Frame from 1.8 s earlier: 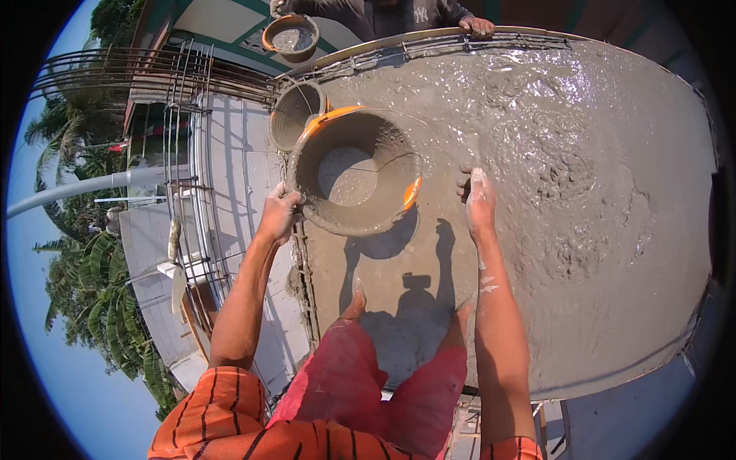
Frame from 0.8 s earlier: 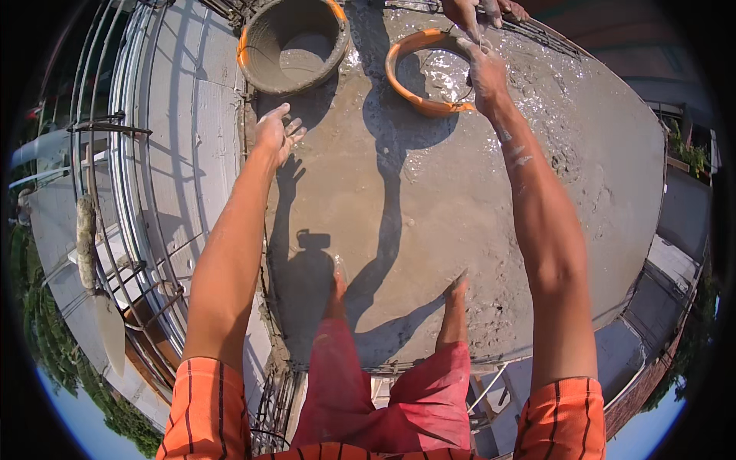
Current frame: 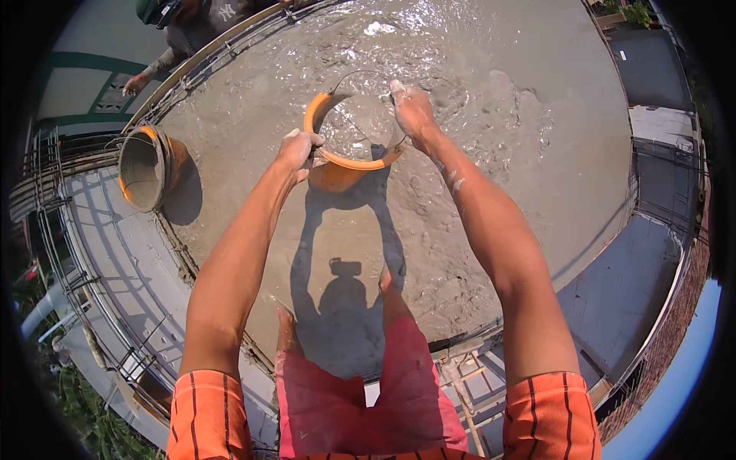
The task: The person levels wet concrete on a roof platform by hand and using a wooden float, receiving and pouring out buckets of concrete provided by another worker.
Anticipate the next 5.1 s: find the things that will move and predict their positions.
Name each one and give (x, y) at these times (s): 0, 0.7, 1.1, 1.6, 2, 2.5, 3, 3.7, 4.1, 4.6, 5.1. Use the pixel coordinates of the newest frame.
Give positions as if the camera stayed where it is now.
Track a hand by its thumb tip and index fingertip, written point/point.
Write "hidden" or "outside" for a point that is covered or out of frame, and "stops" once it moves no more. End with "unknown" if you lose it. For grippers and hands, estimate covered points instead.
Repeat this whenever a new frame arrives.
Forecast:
orange bucket: (354, 136) (431, 80) (408, 91) (188, 164) (129, 178) (141, 171) stops
left hand: (318, 138)/(319, 135) (482, 94)/(474, 80) (472, 116)/(465, 104) (167, 211)/(163, 213) (142, 213)/(139, 212) (168, 276)/(165, 268) (236, 424)/(230, 419) (175, 378)/(163, 382) (155, 363)/(164, 364) (150, 359)/(162, 362) (154, 364)/(165, 366)
right hand: (395, 85)/(393, 99) (497, 117)/(478, 122) (478, 132)/(461, 135) (202, 116)/(213, 130) (123, 202)/(123, 189) (198, 257)/(198, 242) (406, 240)/(407, 226) (260, 290)/(262, 271) (295, 331)/(301, 318) (283, 340)/(291, 327) (296, 344)/(302, 332)

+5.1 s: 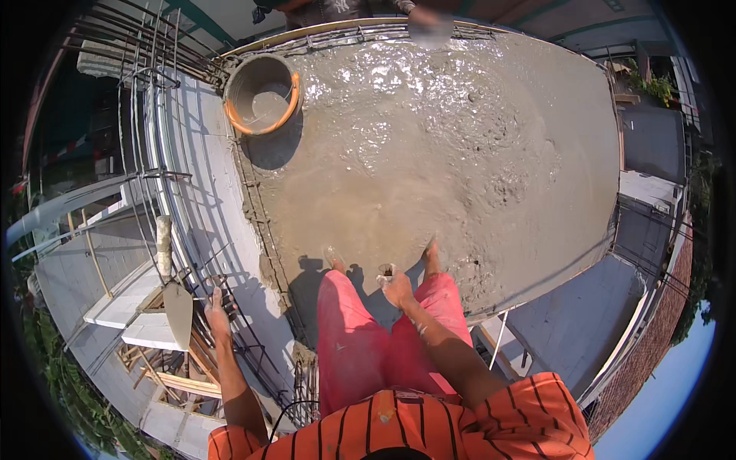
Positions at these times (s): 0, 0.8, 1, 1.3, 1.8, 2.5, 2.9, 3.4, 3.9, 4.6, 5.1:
cement-coated orange bucket: hidden (186, 37) (186, 37) (186, 37) (331, 50) (446, 130) (491, 106) (492, 102) (483, 105) (321, 100) (265, 93)
left hand: (215, 288)/(224, 293) (233, 291)/(238, 298) (231, 292)/(234, 298) (225, 303)/(222, 304) (221, 313)/(205, 321) (385, 155)/(391, 155) (457, 118)/(446, 116) (497, 107)/(485, 96) (511, 116)/(501, 107) (332, 234)/(325, 229) (316, 367)/(308, 363)
right hand: (379, 278)/(384, 270) (353, 217)/(359, 206) (345, 148)/(353, 137) (317, 47)/(327, 37) (326, 23)/(327, 27) (446, 116)/(442, 123) (494, 97)/(490, 106) (514, 112)/(508, 119) (513, 124)/(504, 128) (347, 69)/(349, 79) (258, 74)/(265, 70)

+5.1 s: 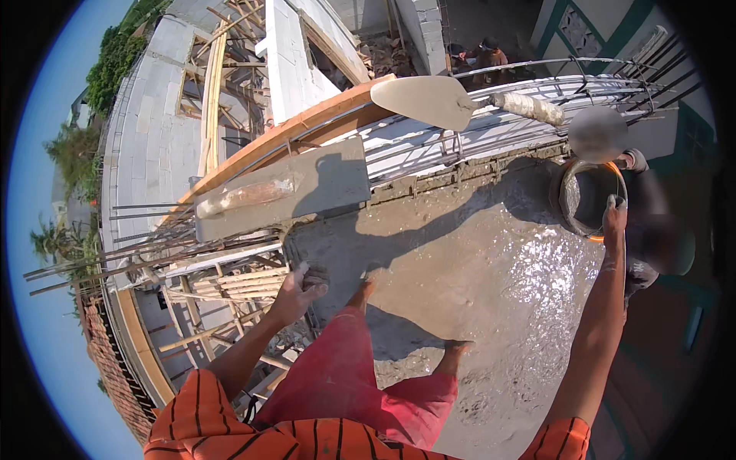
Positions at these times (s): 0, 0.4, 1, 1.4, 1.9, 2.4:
wooden float: (282, 190) (282, 190) (324, 231) (491, 324) (524, 361) (527, 375)
left hand: (327, 287)/(323, 270) (231, 241)/(221, 216) (240, 270)/(243, 240) (442, 348)/(455, 325) (549, 53)/(557, 23) (504, 18)/outside
right hand: (612, 197)/(612, 200) (590, 202)/(606, 191) (395, 333)/(400, 323) (463, 342)/(458, 333) (530, 365)/(523, 362) (530, 381)/(523, 386)

